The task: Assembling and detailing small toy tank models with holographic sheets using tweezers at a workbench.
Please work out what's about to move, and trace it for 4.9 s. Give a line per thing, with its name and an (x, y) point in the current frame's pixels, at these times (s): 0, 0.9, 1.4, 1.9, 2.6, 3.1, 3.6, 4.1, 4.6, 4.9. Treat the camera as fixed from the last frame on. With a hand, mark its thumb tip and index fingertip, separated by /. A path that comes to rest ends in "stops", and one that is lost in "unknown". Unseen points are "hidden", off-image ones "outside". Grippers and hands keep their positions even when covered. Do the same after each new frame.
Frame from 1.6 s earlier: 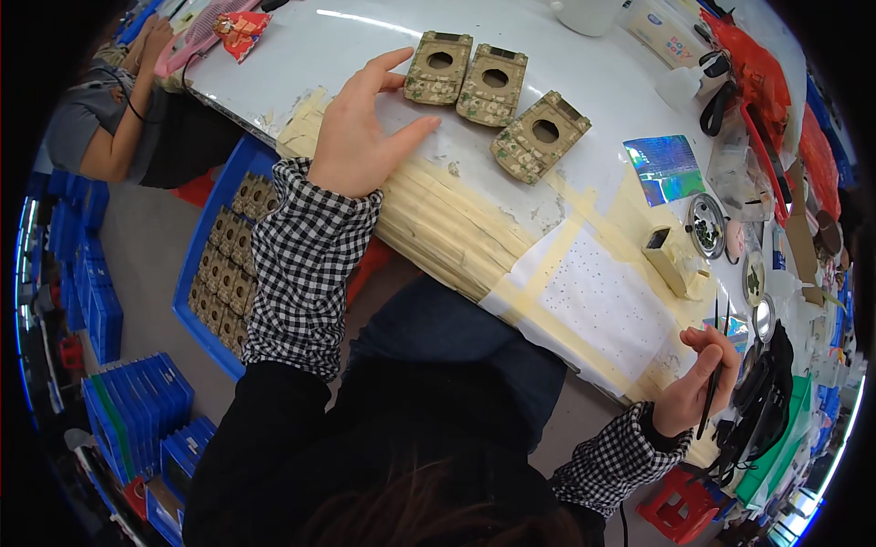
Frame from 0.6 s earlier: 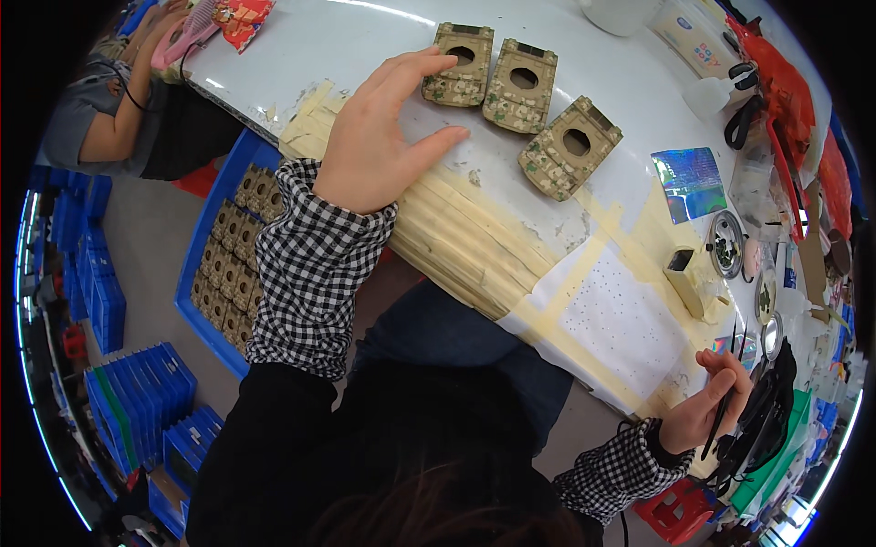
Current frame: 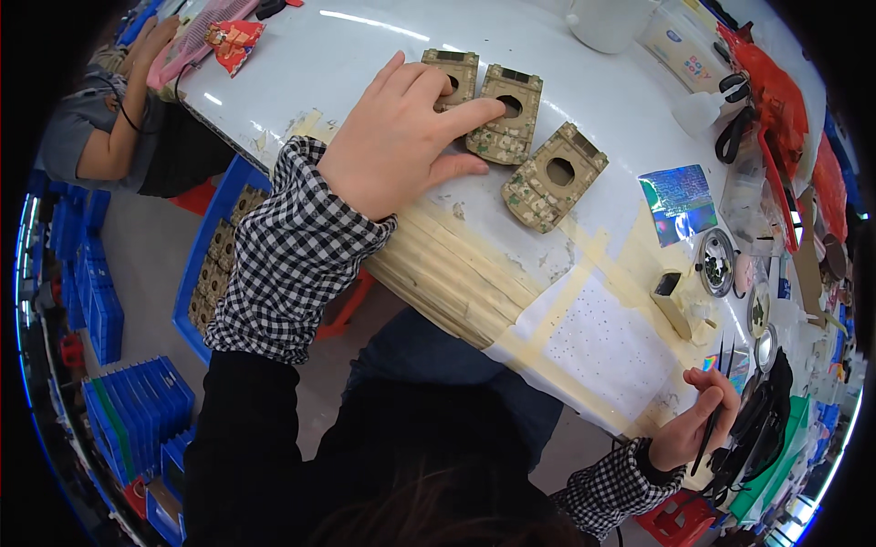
camouflage toy tank hull: (452, 75) (425, 91) (481, 80) (542, 82) (514, 83) stops
camouflage toy tank hull: (505, 116) (482, 93) (523, 126) (547, 128) hidden hidden hidden hidden hidden hidden
camouflage toy tank hull: (554, 178) (554, 178) (554, 178) (528, 180) (215, 208) hidden hidden hidden hidden hidden
black tweezers: (712, 413) (711, 409) (709, 416) (709, 416) (708, 452) (675, 462) (677, 462) (678, 461) (672, 456) (669, 454)
left hand: (464, 158)/(499, 104) (452, 142)/(467, 83) (536, 174)/(476, 130) (511, 168)/(488, 125) (210, 214)/(193, 218) (258, 154)/(251, 144) (266, 161)/(257, 156) (261, 174)/(253, 173) (249, 82)/(227, 59) (458, 111)/(481, 29)
right hand: (718, 389)/(711, 375) (714, 385)/(709, 371) (713, 390)/(708, 376) (713, 394)/(704, 380) (721, 432)/(720, 408) (691, 450)/(698, 435) (688, 452)/(694, 436) (689, 448)/(694, 432) (690, 438)/(691, 427) (689, 437)/(687, 425)

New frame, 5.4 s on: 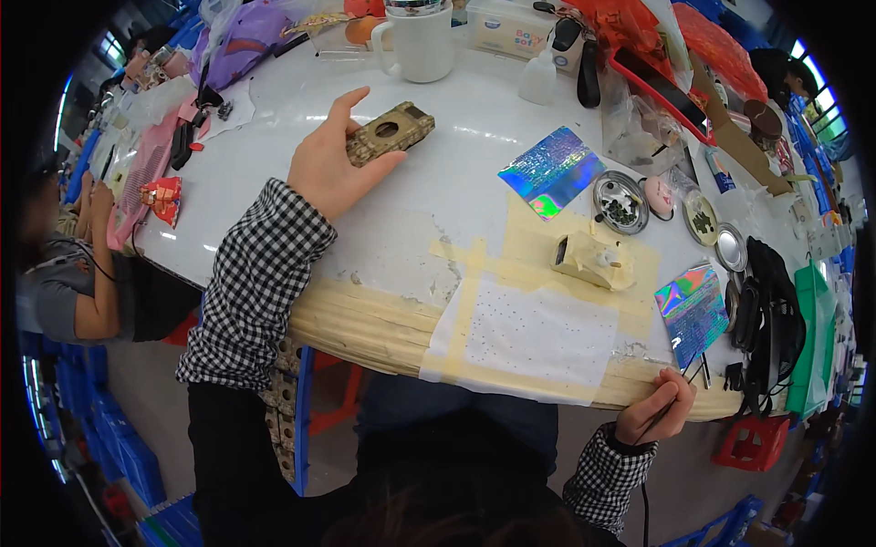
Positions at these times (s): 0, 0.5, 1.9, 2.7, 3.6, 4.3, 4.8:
camouflage toy tank hull: (390, 134) (421, 129) stops
blue tray of toy tank hulls: hidden hidden (833, 234) (822, 220) (822, 206) hidden hidden
black tweezers: (668, 403) (667, 403) (667, 322) stops
left hand: (391, 157)/(365, 92) (270, 115)/(245, 97) (277, 220)/(269, 207) (320, 295)/(301, 263) (325, 302)/(314, 274) (314, 52)/(326, 36) unknown
right hand: (675, 384)/(669, 370) (676, 383)/(671, 369) (791, 306)/(801, 285) (848, 308)/(836, 307) (850, 295)/(848, 279) unknown

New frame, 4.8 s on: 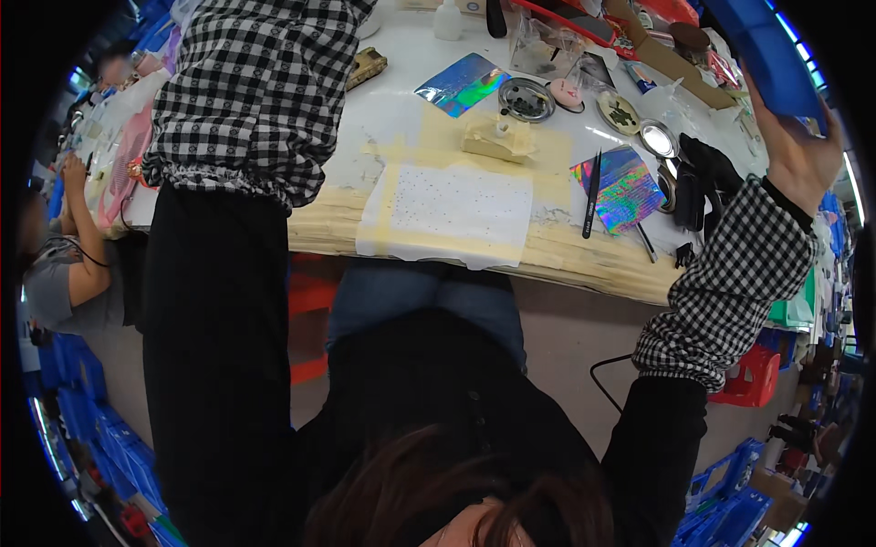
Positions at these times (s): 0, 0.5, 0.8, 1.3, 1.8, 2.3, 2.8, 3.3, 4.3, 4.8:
blue tray of toy tank hulls: (760, 41) (600, 12) (259, 164) (214, 510) (213, 500) (201, 435) (206, 426) (214, 402) (303, 359) (303, 359)
black tweezers: (591, 197) (591, 197) (591, 197) (591, 197) (591, 197) (591, 197) (591, 197) (591, 197) (591, 197) (683, 194)

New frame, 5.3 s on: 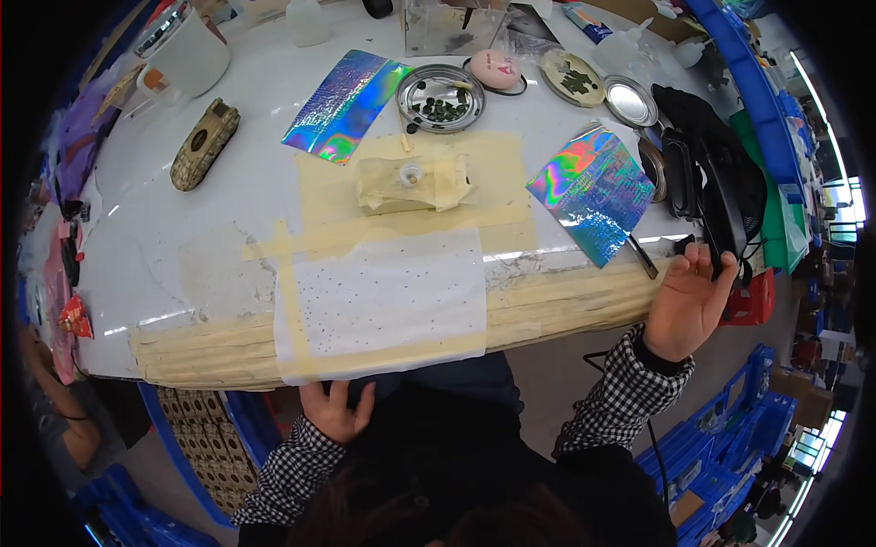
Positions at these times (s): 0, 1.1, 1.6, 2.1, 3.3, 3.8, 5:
black tweezers: (712, 239) (623, 335) (584, 375) (491, 419) (497, 409) (494, 410) (626, 378)
holographic sticker sheet: (593, 191) (517, 387) (446, 402) (414, 421) (401, 356) (399, 353) (519, 341)
left hand: (363, 387)/(347, 357) (431, 462)/(442, 380) (410, 416)/(423, 396) (397, 419)/(420, 404) (345, 393)/(352, 352) (342, 396)/(345, 354) (489, 385)/(503, 369)
right hand: (733, 277)/(726, 252) (564, 396)/(620, 379) (657, 454)/(629, 282) (480, 410)/(499, 377) (464, 359)/(502, 372) (464, 358)/(499, 371) (610, 331)/(633, 321)

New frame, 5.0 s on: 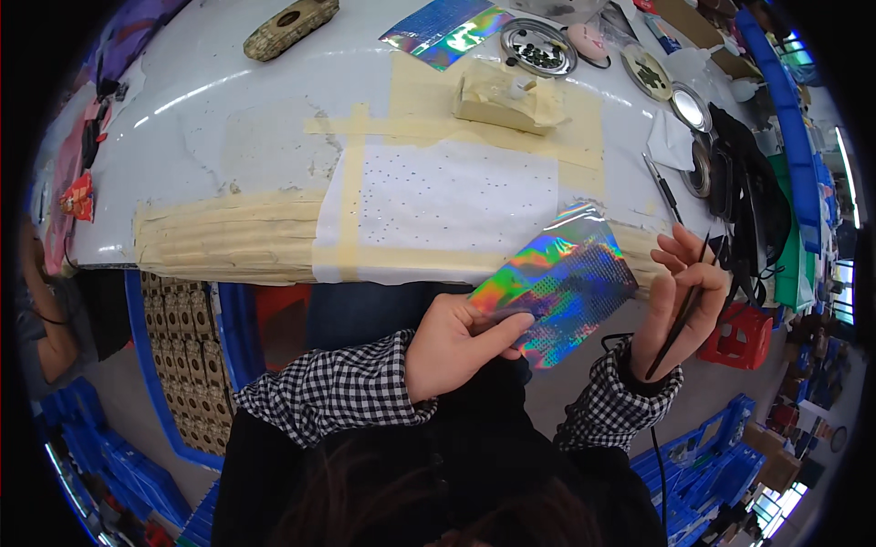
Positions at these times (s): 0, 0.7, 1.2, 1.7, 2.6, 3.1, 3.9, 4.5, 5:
black tweezers: (680, 315) (589, 366) (570, 381) (570, 387) (718, 281) (564, 333) (538, 326) stops
holographic sticker sheet: (558, 284) (561, 261) (559, 256) (553, 250) (631, 177) stops
slim metal utility knife: (664, 189) (664, 189) (664, 189) (664, 189) (664, 189) (664, 189) (706, 271) (617, 296) (610, 290)
left hand: (522, 326)/(535, 314) (527, 320)/(545, 303) (524, 319)/(540, 303) (523, 321)/(538, 304) (561, 385)/(575, 350) (558, 345)/(555, 376) (528, 308)/(524, 362) stops
right hand: (663, 273)/(677, 275) (557, 422)/(585, 338) (517, 394)/(551, 342) (512, 395)/(547, 338) (727, 231)/(733, 227) (703, 264)/(741, 234) (714, 290)/(711, 275) (629, 319)/(623, 284) (622, 318)/(618, 280)

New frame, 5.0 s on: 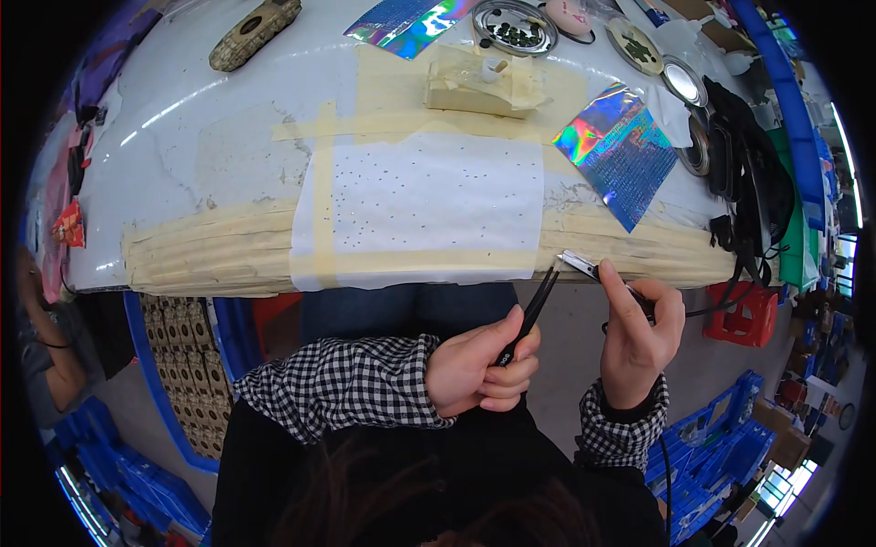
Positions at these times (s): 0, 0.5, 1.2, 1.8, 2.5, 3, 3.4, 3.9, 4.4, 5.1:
black tweezers: (524, 323) (525, 320) (525, 319) (520, 313) (530, 309) (519, 314) (521, 309) (520, 310) (523, 310) (541, 359)
slim metal utility knife: (602, 276) (604, 280) (597, 282) (596, 278) (593, 282) (589, 273) (590, 270) (592, 270) (677, 245) (688, 229)
left hand: (514, 302)/(515, 358) (513, 304)/(514, 356) (514, 303)/(517, 357) (510, 297)/(512, 344) (518, 293)/(514, 348) (510, 291)/(517, 349) (512, 288)/(504, 348) (511, 285)/(499, 345) (514, 285)/(502, 346) (547, 327)/(535, 396)
right hand: (616, 304)/(610, 265) (619, 309)/(613, 272) (610, 308)/(606, 273) (607, 303)/(605, 268) (605, 305)/(603, 271) (604, 300)/(598, 266) (605, 298)/(601, 264) (608, 298)/(607, 264) (677, 275)/(693, 238) (536, 338)/(538, 309)

